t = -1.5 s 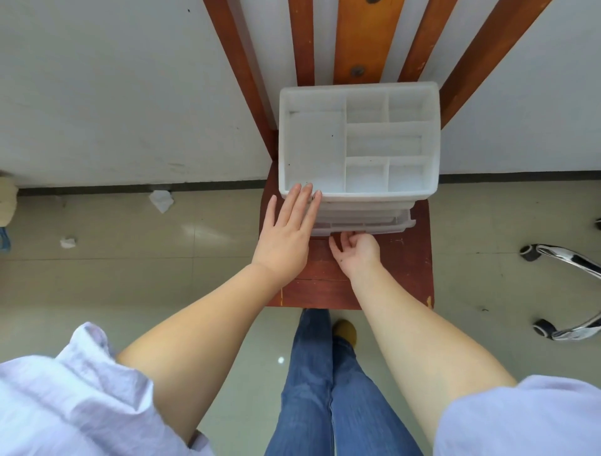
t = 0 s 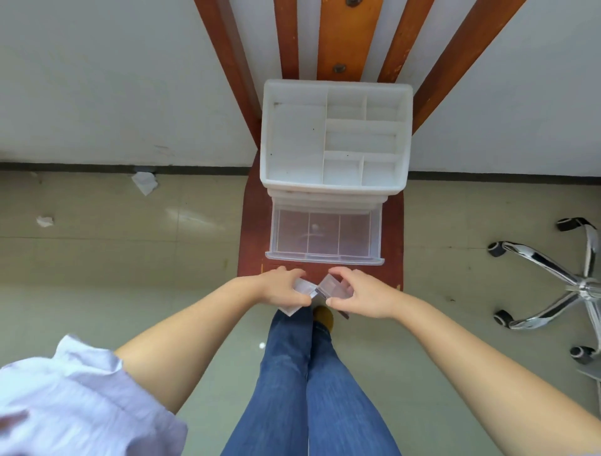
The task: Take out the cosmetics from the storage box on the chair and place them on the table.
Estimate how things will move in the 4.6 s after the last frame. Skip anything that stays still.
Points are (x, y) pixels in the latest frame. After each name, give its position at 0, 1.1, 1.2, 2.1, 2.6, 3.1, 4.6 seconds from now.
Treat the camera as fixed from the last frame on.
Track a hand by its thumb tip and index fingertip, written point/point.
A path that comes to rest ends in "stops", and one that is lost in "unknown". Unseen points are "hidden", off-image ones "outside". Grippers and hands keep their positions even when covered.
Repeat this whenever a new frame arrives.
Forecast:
clear pastel eyeshadow palette: (300, 293) (269, 277) (252, 315) outside outside outside hidden
black nine-pan eyeshadow palette: (333, 291) (306, 260) (294, 286) outside outside outside hidden
left hand: (309, 301)/(305, 271) (277, 291)/(250, 243) (263, 330)/(229, 289) outside outside outside unknown
right hand: (325, 300)/(327, 266) (311, 280)/(301, 243) (304, 307)/(288, 270) outside outside outside unknown

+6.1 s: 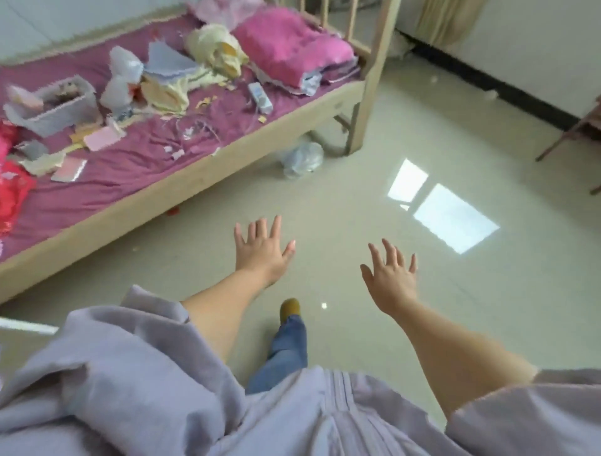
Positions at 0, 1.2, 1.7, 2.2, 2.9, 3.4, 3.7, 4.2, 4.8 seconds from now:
left hand: (292, 239)/(276, 212) outside outside outside outside outside outside outside outside
right hand: (363, 263)/(371, 242) outside outside outside outside outside outside outside outside

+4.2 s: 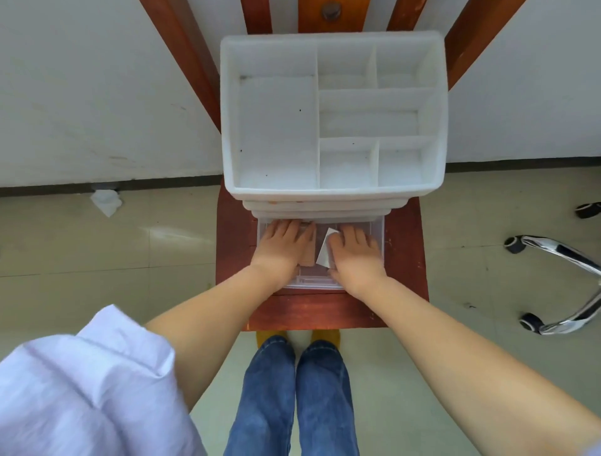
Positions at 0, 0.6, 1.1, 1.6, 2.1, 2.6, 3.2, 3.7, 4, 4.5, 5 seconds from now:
clear plastic drawer: (320, 256) (320, 253) (317, 221) hidden hidden hidden hidden hidden hidden hidden hidden
tan four-pan makeup palette: (304, 245) (279, 332) (279, 273) outside hidden hidden hidden hidden hidden hidden hidden
square silver mirrored compact: (332, 249) (351, 328) (339, 257) hidden hidden hidden hidden hidden hidden hidden hidden
left hand: (295, 260)/(311, 216) (294, 340)/(280, 286) (296, 279)/(287, 236) (155, 400)/(85, 314) outside unknown
right hand: (332, 276)/(338, 243) (340, 329)/(346, 284) (345, 268)/(344, 227) (264, 339)/(242, 296) outside unknown

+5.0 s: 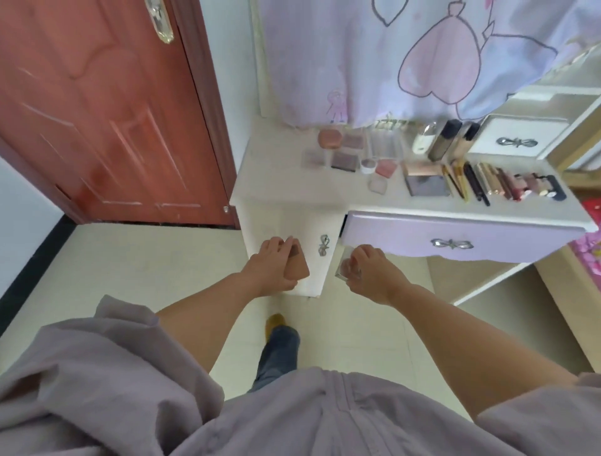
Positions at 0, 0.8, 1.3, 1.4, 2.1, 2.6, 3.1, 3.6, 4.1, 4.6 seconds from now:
tan four-pan makeup palette: (296, 261) (302, 183) (290, 179) (288, 173) (292, 138) (267, 131) stops
square silver mirrored compact: (347, 265) (335, 185) (338, 181) (338, 181) (338, 181) (338, 181) (338, 181) (338, 181) (331, 171) (312, 121)
left hand: (297, 279)/(291, 234) (304, 196)/(305, 168) (279, 174)/(293, 172) (279, 165)/(289, 171) (280, 131)/(294, 134) (255, 129)/(262, 136) (255, 132)/(259, 135) (315, 159)/(325, 163) (327, 165)/(332, 175) (303, 118)/(324, 118)
right hand: (351, 274)/(354, 263) (332, 196)/(337, 189) (293, 190)/(293, 172) (291, 182)/(291, 164) (305, 123)/(299, 123) (280, 120)/(276, 120) (281, 122)/(280, 125) (341, 154)/(339, 158) (330, 184)/(335, 174) (299, 126)/(305, 117)

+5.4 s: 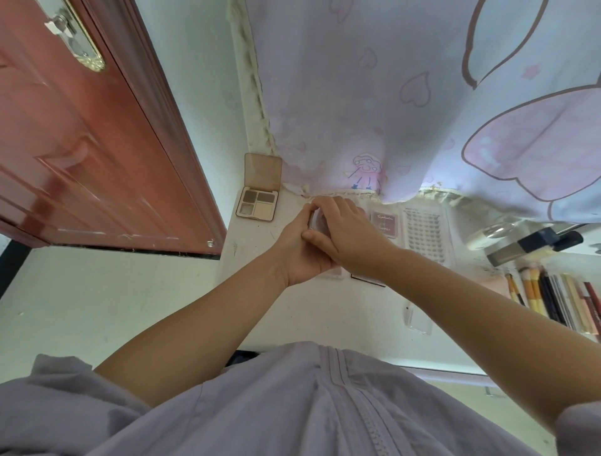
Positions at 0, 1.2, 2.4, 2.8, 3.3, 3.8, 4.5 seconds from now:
clear pastel eyeshadow palette: (326, 259) (326, 259) (326, 259) (326, 259) (313, 262) (311, 255) (303, 206)
square silver mirrored compact: (319, 224) (273, 251) (253, 248) (257, 242) (249, 244) stops
left hand: (322, 204)/(351, 216) (252, 227)/(291, 240) (226, 231)/(233, 238) (247, 226)/(262, 227) (300, 244)/(315, 255) (296, 233)/(328, 253) (296, 212)/(301, 205)
right hand: (299, 229)/(309, 205) (287, 187)/(279, 202) (263, 248)/(257, 250) (320, 249)/(316, 244) (311, 274)/(315, 246) (335, 213)/(327, 222) (319, 185)/(313, 187)

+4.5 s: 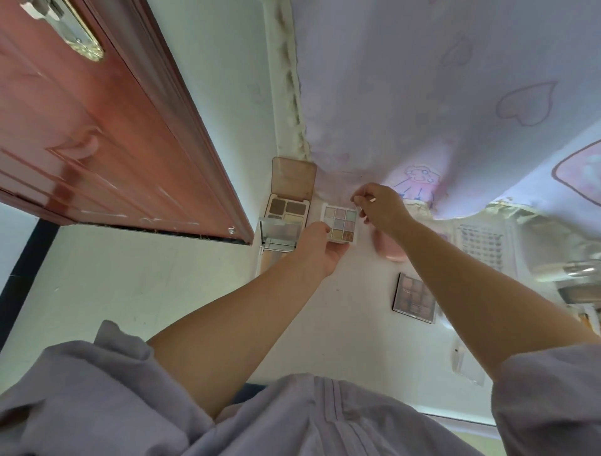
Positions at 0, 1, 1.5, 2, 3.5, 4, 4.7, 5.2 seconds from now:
black nine-pan eyeshadow palette: (414, 298) (414, 298) (414, 298) (414, 298) (413, 297) (397, 292) (346, 286) (324, 267)
round pink powder compact: (388, 245) (389, 242) (375, 282) (334, 349) (256, 331) stops
left hand: (332, 234)/(338, 225) (374, 253)/(384, 249) (351, 247)/(390, 264) (311, 305)/(356, 333) (388, 301)/(391, 281) (387, 271)/(409, 294) (324, 269)/(367, 290) (314, 283)/(318, 284)
right hand: (359, 198)/(352, 199) (390, 260)/(385, 228) (365, 301)/(365, 255) (358, 278)/(346, 292) (416, 304)/(414, 289) (395, 308)/(398, 275) (363, 254)/(360, 253) (339, 234)/(339, 238)

